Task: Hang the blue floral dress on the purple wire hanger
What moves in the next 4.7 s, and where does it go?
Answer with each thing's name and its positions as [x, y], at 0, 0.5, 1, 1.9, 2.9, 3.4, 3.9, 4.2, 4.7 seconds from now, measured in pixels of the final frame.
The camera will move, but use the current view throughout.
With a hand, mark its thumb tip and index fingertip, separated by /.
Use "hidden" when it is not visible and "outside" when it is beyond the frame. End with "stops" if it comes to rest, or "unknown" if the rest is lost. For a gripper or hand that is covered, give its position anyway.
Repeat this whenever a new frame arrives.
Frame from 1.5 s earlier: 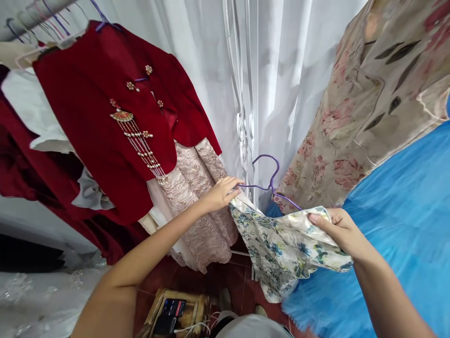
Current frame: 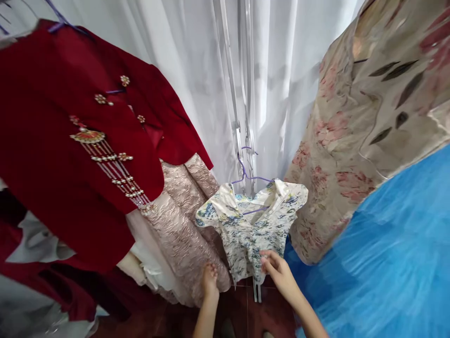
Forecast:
blue floral dress: [251, 228] [252, 228] [248, 236] [236, 255] [250, 237] [258, 257] outside [250, 317] [244, 266]
left hand: [214, 253]/[218, 261] [254, 276]/[256, 279] [251, 252]/[256, 259] [236, 267]/[246, 269] [182, 204]/[185, 207] [221, 275]/[230, 273] outside [209, 294]/[204, 303] [205, 279]/[209, 266]
right hand: [261, 256]/[258, 256] [250, 230]/[252, 235] [253, 259]/[252, 267] [253, 193]/[253, 198] [241, 249]/[242, 255] [215, 289]/[217, 289] [279, 322]/[292, 332] [275, 245]/[288, 251] [258, 209]/[265, 215]

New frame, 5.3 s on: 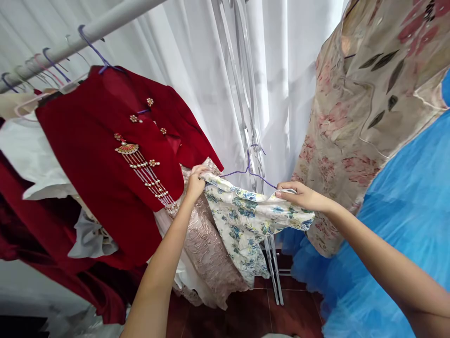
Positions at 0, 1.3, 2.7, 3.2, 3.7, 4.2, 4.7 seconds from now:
blue floral dress: [246, 218] [262, 244] [263, 222] [264, 218] [257, 220] [259, 235] [261, 222]
purple wire hanger: [249, 175] hidden [258, 180] stops
right hand: [275, 195]/[280, 201] [282, 322]/[271, 285] [256, 224]/[260, 233] [263, 231]/[269, 248] [257, 184]/[258, 192] [256, 190]/[258, 196] [249, 241]/[251, 247]

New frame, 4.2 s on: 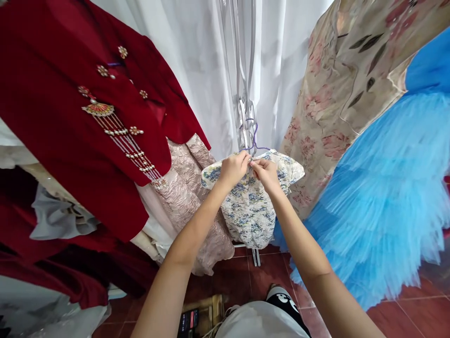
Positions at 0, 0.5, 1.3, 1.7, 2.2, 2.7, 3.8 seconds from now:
blue floral dress: [250, 202] [251, 193] [271, 261] [283, 218] [259, 203] [243, 180] [275, 202]
purple wire hanger: [254, 146] [254, 146] [254, 146] [254, 146] [254, 146] [255, 145] [262, 150]
left hand: [250, 155]/[250, 161] [185, 172]/[191, 181] [265, 258]/[267, 256] [244, 220]/[242, 225] [225, 225]/[228, 217] [201, 150]/[207, 142] [237, 180]/[238, 180]
right hand: [249, 162]/[250, 168] [240, 210]/[240, 216] [279, 227]/[274, 232] [294, 166]/[285, 166] [264, 160]/[263, 170] [271, 158]/[266, 164] [323, 176]/[319, 189]

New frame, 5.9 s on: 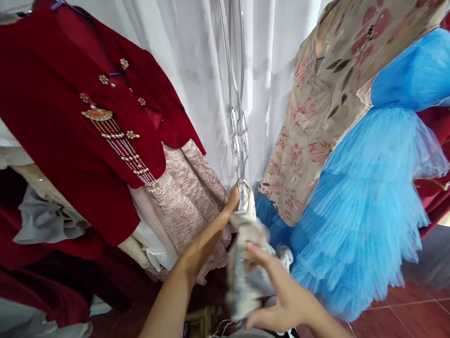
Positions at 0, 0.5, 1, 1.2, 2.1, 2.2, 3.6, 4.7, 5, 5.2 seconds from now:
blue floral dress: [252, 263] [239, 218] [253, 208] [252, 198] [246, 200] [243, 202] [245, 205] [238, 264] [261, 241] [250, 223]
right hand: [250, 329]/[247, 247] [242, 293]/[232, 275] [259, 253]/[253, 253] [256, 214]/[256, 217] [247, 206]/[250, 211] [241, 217]/[244, 225] [239, 176]/[241, 183] [242, 232]/[253, 239] [266, 198]/[270, 206] [260, 171]/[263, 177]

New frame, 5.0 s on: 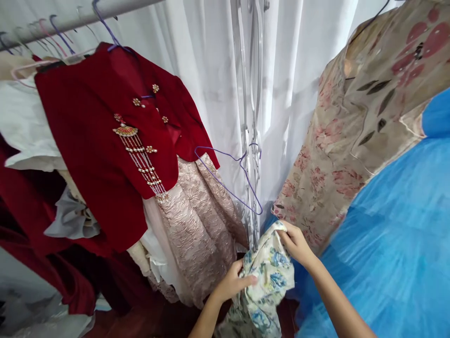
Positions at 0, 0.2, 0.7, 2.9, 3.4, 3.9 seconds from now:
blue floral dress: [266, 280] [256, 252] [261, 235] [238, 227] [242, 219] [250, 219]
purple wire hanger: [233, 173] [233, 173] [233, 173] hidden [246, 173] [246, 173]
left hand: [257, 279]/[255, 261] [239, 243]/[238, 250] [227, 264]/[225, 268] unknown
right hand: [276, 228]/[280, 239] [273, 194]/[275, 202] [265, 188]/[266, 197] [255, 279]/[248, 266] [270, 263]/[264, 264] [244, 220]/[248, 225]

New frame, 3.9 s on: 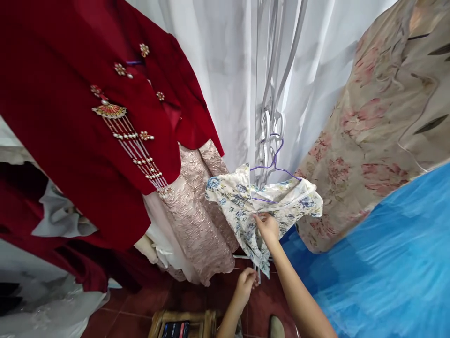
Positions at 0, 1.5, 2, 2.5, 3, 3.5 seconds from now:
blue floral dress: [259, 211] [259, 212] [269, 221] [258, 213] [257, 266] [308, 278]
left hand: [258, 272]/[257, 278] [272, 264]/[271, 266] [276, 178]/[278, 183] [202, 166]/[199, 169] [271, 229]/[272, 230] [264, 266]/[264, 271]
right hand: [253, 214]/[257, 217] [279, 176]/[277, 189] [278, 187]/[278, 195] [257, 234]/[262, 242] [263, 246]/[262, 246] [350, 243]/[345, 242]

